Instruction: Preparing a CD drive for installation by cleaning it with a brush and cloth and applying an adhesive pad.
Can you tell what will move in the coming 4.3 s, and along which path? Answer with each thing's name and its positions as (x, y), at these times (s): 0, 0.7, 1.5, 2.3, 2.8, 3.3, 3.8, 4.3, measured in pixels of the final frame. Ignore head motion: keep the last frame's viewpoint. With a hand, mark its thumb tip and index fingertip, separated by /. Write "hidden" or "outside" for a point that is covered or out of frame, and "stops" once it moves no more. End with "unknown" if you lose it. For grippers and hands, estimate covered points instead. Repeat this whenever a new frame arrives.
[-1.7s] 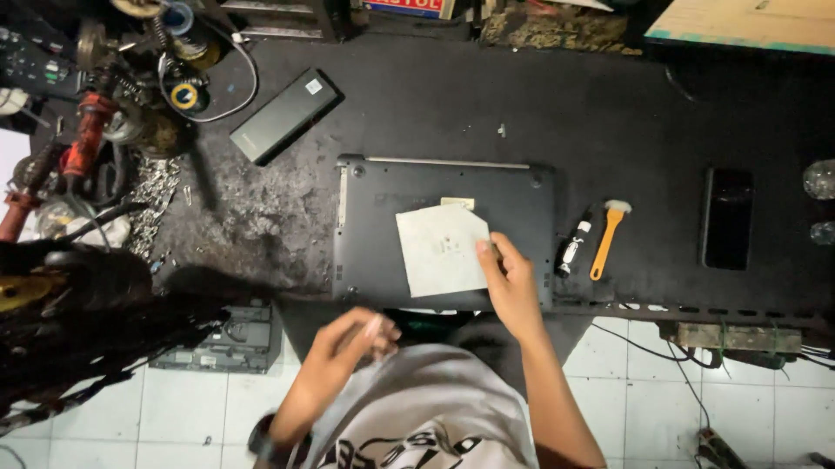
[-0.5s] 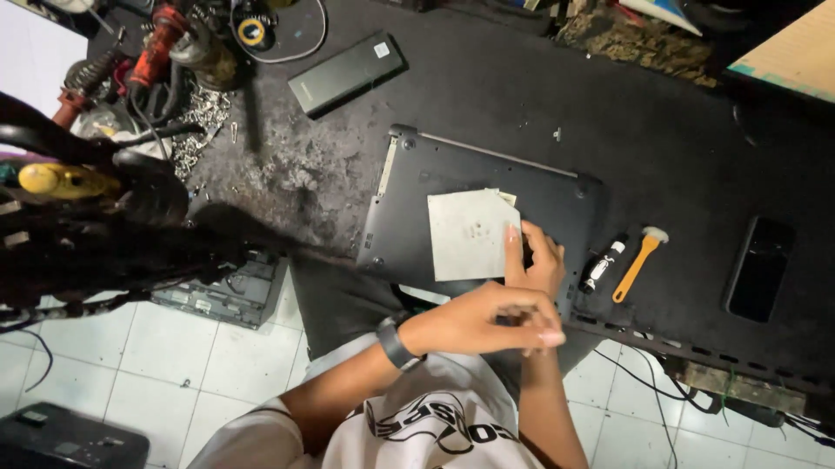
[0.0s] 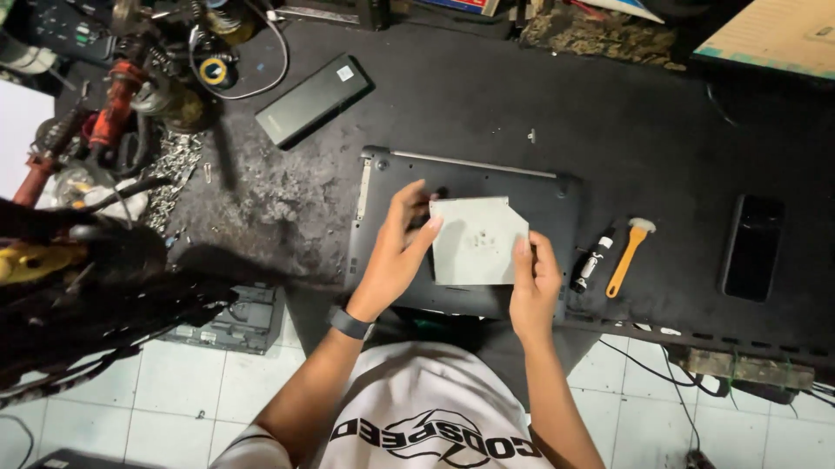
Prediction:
black and white screwdriver: (594, 261) (594, 261) (599, 259) (576, 256) (499, 272) (474, 298) (476, 295) (421, 270)
left hand: (439, 220)/(423, 186) (456, 232)/(458, 215) (436, 224)/(437, 242) (453, 207)/(428, 178) (476, 262)/(481, 239) (473, 293)/(498, 291) (479, 292)/(507, 299) (423, 262)/(449, 267)
right hand: (529, 243)/(513, 239) (524, 246)/(514, 255) (579, 262)/(603, 280) (574, 258)/(566, 256) (500, 281)/(493, 270) (516, 283)/(506, 282) (509, 273)/(504, 281) (621, 221)/(618, 218)

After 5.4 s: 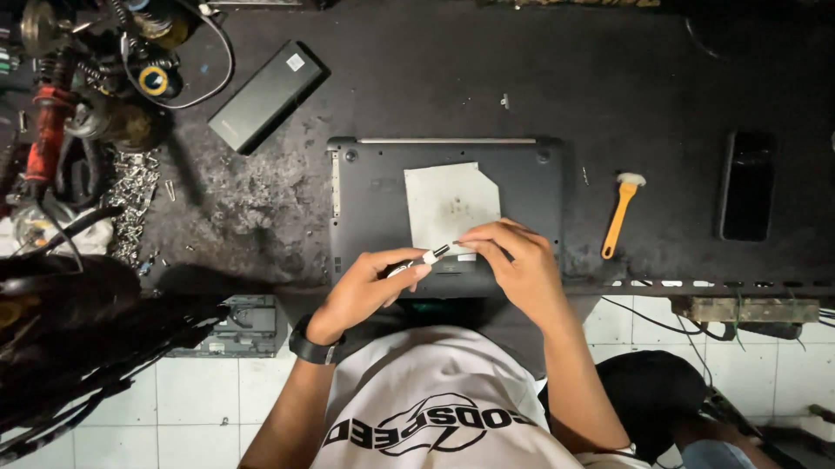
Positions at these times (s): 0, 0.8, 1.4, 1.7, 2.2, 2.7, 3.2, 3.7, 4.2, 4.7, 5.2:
black and white screwdriver: (414, 264) (409, 278) (459, 239) (555, 91) (514, 82) (528, 84) (570, 229) (565, 242) (562, 254) (568, 268) (551, 266)
left hand: (420, 269)/(431, 255) (417, 272)/(436, 260) (394, 242)/(404, 211) (419, 240)/(406, 197) (417, 232)/(401, 193) (418, 235)/(402, 196) (467, 275)/(470, 250) (463, 270)/(465, 267) (464, 272)/(460, 255) (456, 265)/(455, 267) (455, 265)/(457, 265)
right hand: (471, 237)/(461, 239) (459, 256)/(444, 268) (480, 236)/(473, 236) (520, 99)/(608, 54) (489, 95)/(554, 53) (507, 94)/(580, 60) (533, 236)/(630, 206) (527, 246)/(632, 220) (525, 250)/(630, 250) (533, 261)/(641, 260) (511, 261)/(611, 267)

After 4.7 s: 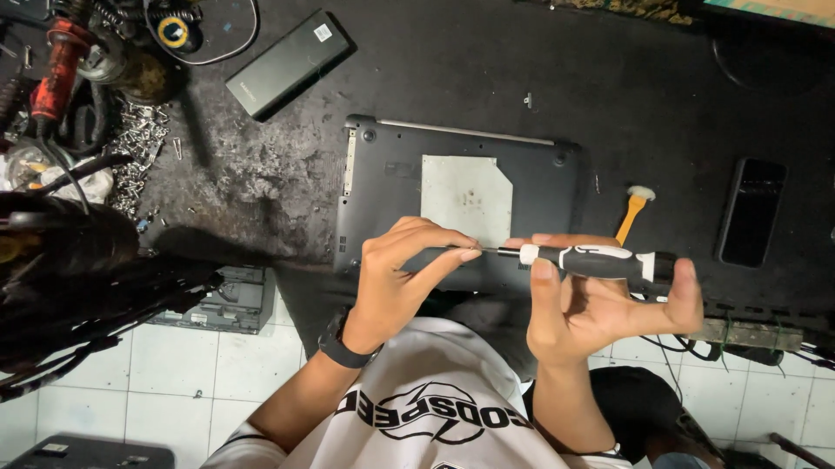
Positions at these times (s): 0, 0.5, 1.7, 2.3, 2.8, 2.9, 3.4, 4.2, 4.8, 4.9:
black and white screwdriver: (590, 262) (574, 258) (544, 262) (565, 171) (539, 160) (539, 160) (538, 161) (541, 159) (527, 164) (526, 159)
left hand: (471, 251)/(470, 253) (470, 251)/(472, 251) (463, 244)/(468, 240) (455, 223)/(418, 173) (461, 224)/(420, 171) (460, 225)/(419, 172) (458, 224)/(419, 173) (457, 220)/(422, 171) stops
right hand: (552, 253)/(670, 258) (530, 251)/(640, 262) (489, 251)/(602, 261) (539, 169)/(626, 161) (524, 165)/(583, 146) (524, 166)/(581, 147) (525, 166)/(580, 151) (532, 167)/(583, 144) (513, 168)/(558, 152) (512, 164)/(555, 146)

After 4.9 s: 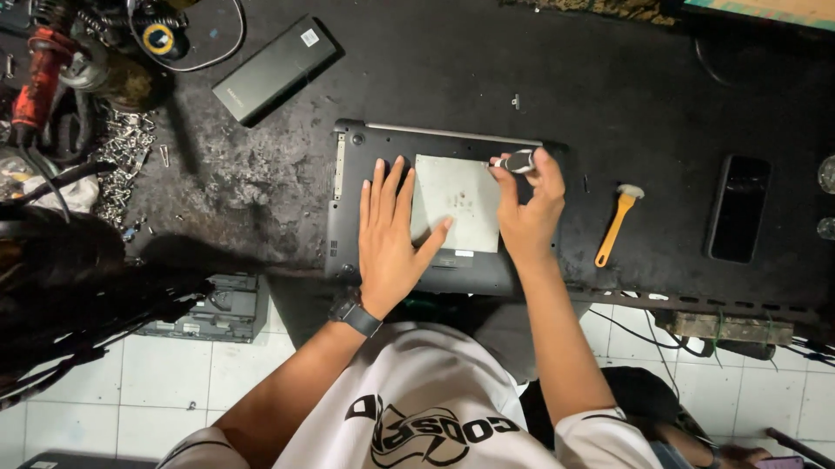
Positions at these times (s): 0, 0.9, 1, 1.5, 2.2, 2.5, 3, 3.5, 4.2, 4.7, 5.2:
right hand: (501, 167)/(543, 148) (498, 173)/(521, 152) (498, 174)/(536, 149) (503, 171)/(546, 144) (502, 171)/(537, 146) (508, 172)/(543, 146) (507, 171)/(547, 148) (510, 168)/(551, 144) (502, 173)/(542, 154) (513, 169)/(563, 141) (499, 173)/(550, 161)

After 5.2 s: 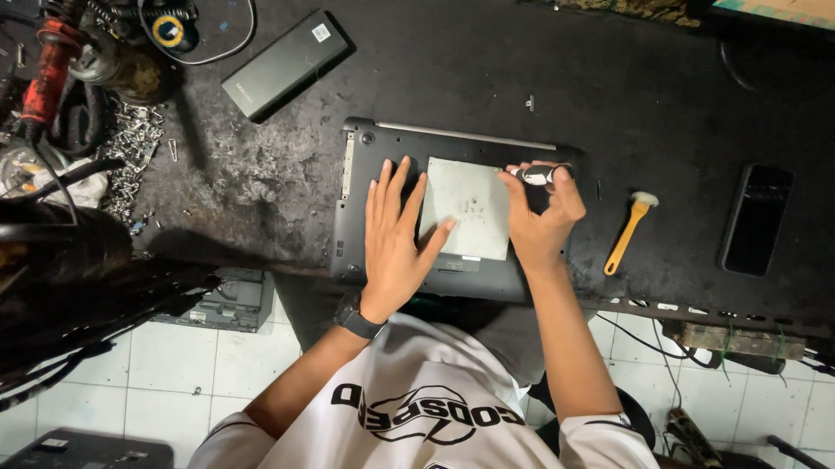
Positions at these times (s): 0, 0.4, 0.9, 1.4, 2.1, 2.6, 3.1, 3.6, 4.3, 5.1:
black and white screwdriver: (536, 175) (536, 167) (530, 170) (552, 152) (544, 78) (552, 83) (517, 176) (502, 184) (488, 210) (479, 144)
left hand: (455, 222)/(426, 179) (454, 222)/(425, 179) (455, 223)/(426, 180) (454, 224)/(425, 181) (451, 222)/(428, 176) (451, 221)/(426, 176) (444, 226)/(435, 201) (437, 220)/(437, 215) (436, 220)/(436, 215) (455, 221)/(420, 174)
right hand: (511, 177)/(565, 168) (522, 173)/(572, 155) (516, 175)/(556, 162) (531, 153)/(592, 138) (524, 84)/(575, 55) (530, 90)/(590, 65) (499, 183)/(563, 148) (485, 194)/(546, 155) (460, 216)/(525, 193) (461, 154)/(514, 123)

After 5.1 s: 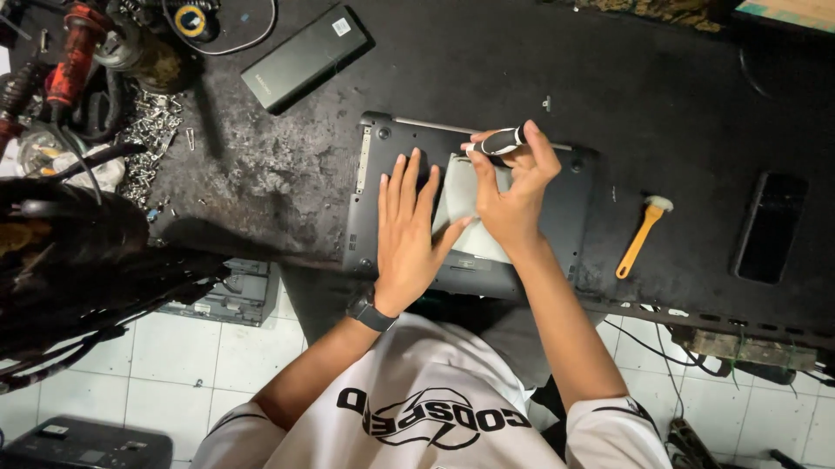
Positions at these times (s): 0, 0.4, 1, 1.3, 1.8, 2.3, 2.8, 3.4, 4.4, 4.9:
black and white screwdriver: (497, 142) (491, 143) (491, 147) (491, 147) (496, 148) (487, 152) (486, 153) (486, 154) (517, 134) (619, 248)
left hand: (470, 218)/(437, 170) (469, 218)/(443, 175) (467, 218)/(443, 175) (467, 217)/(442, 176) (467, 216)/(442, 173) (467, 216)/(443, 173) (466, 216)/(441, 174) (466, 217)/(441, 175) (466, 217)/(444, 174) (492, 260)/(498, 238)
right hand: (478, 151)/(534, 121) (476, 152)/(524, 123) (475, 154)/(523, 128) (475, 155)/(521, 130) (478, 155)/(531, 129) (471, 158)/(516, 136) (471, 156)/(515, 137) (471, 158)/(514, 139) (493, 143)/(562, 110) (575, 251)/(695, 240)

